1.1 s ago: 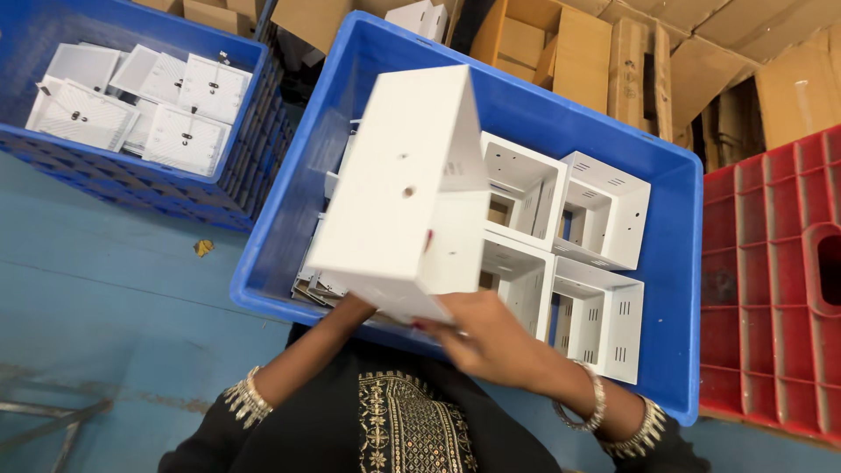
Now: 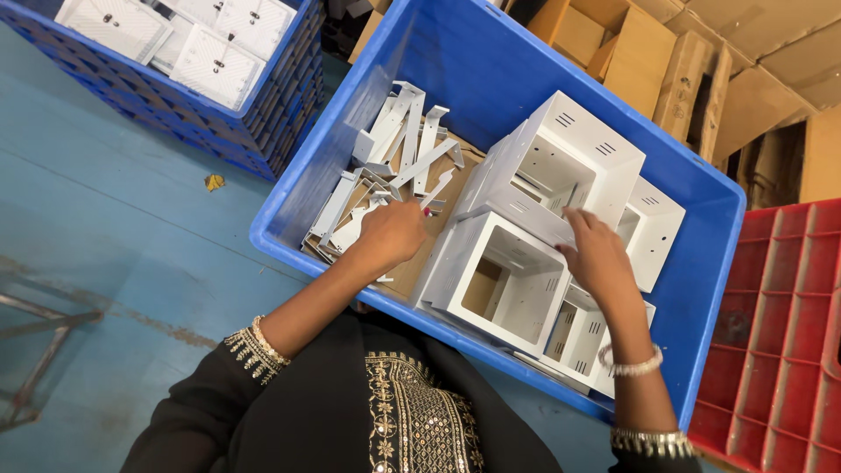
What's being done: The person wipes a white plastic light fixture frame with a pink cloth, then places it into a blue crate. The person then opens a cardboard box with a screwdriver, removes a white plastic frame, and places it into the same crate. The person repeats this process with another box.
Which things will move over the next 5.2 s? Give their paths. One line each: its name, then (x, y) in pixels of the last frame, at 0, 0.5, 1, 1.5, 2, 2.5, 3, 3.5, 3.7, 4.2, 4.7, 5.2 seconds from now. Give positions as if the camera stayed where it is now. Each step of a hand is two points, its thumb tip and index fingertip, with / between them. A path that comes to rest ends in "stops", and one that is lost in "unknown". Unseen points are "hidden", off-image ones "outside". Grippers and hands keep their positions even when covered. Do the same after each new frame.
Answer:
left hand: (416, 220)/(410, 222) (369, 206)/(360, 218) (383, 225)/(361, 206) (182, 434)/(184, 401) outside outside outside outside outside outside outside outside
right hand: (558, 241)/(566, 209) (434, 354)/(444, 299) (439, 351)/(442, 303) (412, 331)/(404, 321) outside outside outside outside outside outside outside outside

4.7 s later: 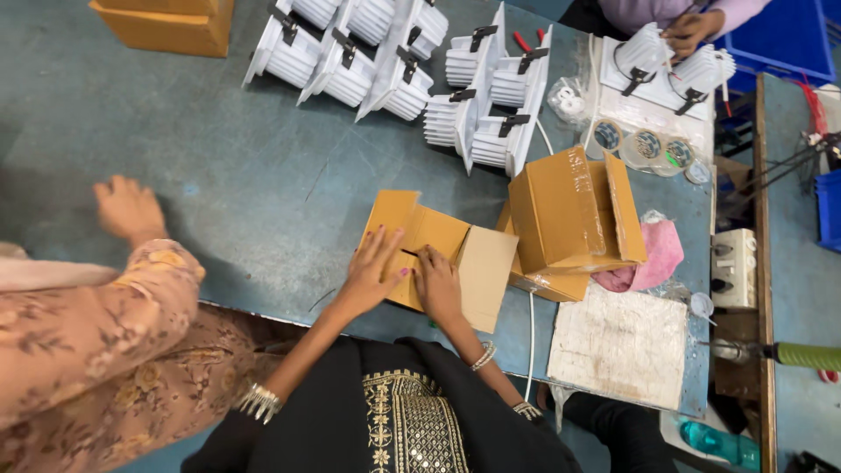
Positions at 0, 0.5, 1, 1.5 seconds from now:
small brown cardboard box: (428, 258) (416, 252) (421, 243) (646, 185)
left hand: (403, 272)/(397, 231) (388, 271)/(391, 238) (386, 250)/(369, 230) (484, 253)/(485, 197)
right hand: (413, 272)/(420, 251) (445, 268)/(461, 238) (434, 269)/(468, 237) (633, 254)/(693, 222)

